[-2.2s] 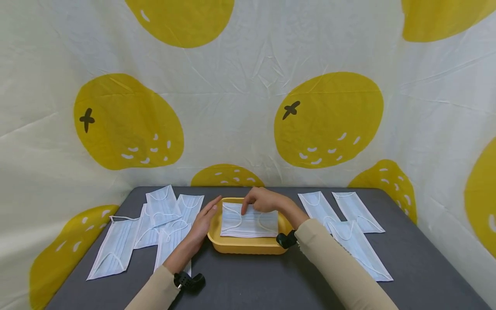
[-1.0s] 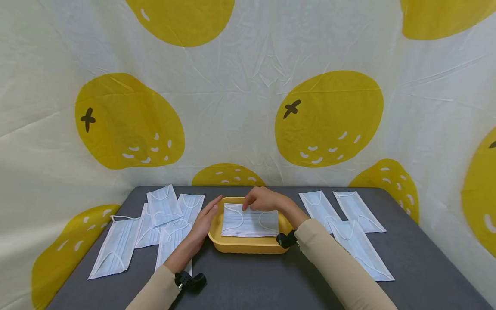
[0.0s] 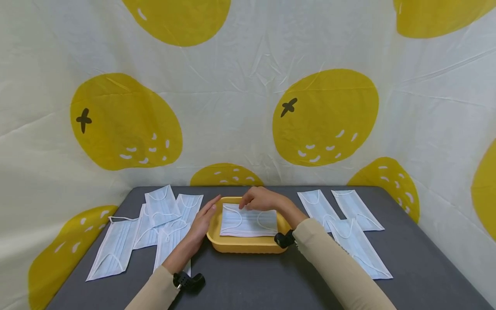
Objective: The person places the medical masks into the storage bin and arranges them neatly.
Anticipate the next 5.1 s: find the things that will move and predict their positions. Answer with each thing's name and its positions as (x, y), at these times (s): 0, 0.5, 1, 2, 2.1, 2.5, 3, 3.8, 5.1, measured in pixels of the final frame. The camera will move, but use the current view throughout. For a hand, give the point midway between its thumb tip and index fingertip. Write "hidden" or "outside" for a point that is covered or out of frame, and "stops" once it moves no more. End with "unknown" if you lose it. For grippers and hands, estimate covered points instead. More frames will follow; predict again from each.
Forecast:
right hand: (247, 209) (246, 207) (248, 204) (317, 198) (323, 197) (339, 196) (353, 197) (367, 204) (379, 218)

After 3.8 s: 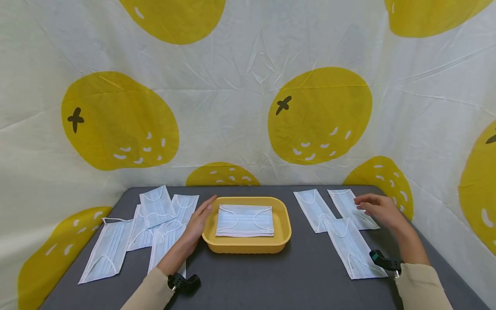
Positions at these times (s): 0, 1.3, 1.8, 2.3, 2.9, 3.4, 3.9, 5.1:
light blue medical mask: (352, 209) (352, 209) (352, 209) (356, 212) (358, 212) (361, 211) (369, 205) (366, 194)
right hand: (363, 202) (375, 217) (375, 218) (372, 215) (367, 215) (371, 213) (378, 205) (374, 194)

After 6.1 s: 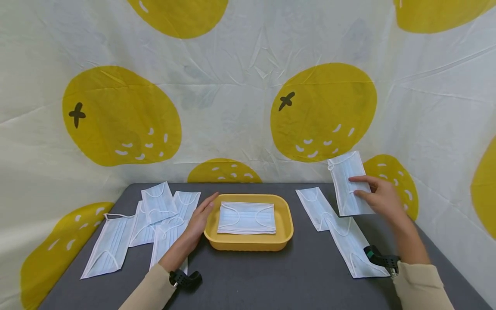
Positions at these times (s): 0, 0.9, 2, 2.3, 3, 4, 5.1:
light blue medical mask: (351, 184) (317, 187) (276, 193) (267, 196) (259, 202) (251, 213) (249, 215)
right hand: (358, 186) (324, 191) (285, 195) (278, 196) (269, 201) (262, 210) (260, 212)

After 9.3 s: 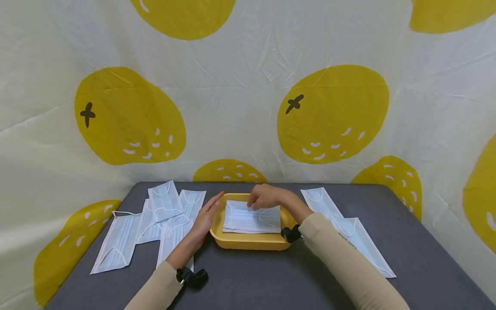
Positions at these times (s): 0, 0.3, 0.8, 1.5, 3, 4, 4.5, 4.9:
right hand: (254, 209) (252, 208) (254, 205) (284, 197) (361, 215) (363, 218) stops

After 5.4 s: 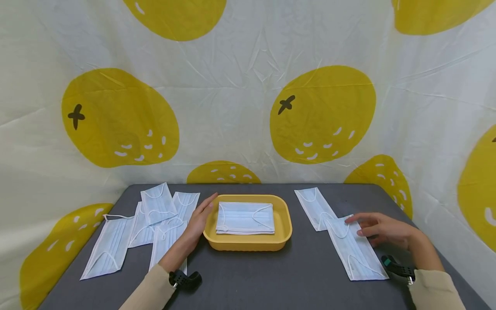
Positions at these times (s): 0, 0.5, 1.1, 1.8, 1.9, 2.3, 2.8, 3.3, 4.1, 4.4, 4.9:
light blue medical mask: (354, 247) (354, 244) (350, 233) (348, 232) (348, 232) (352, 231) (352, 233) (352, 232) (355, 228) (351, 223) (345, 215)
right hand: (358, 228) (358, 229) (355, 223) (353, 226) (353, 227) (355, 224) (355, 222) (353, 220) (352, 214) (352, 212) (347, 208)

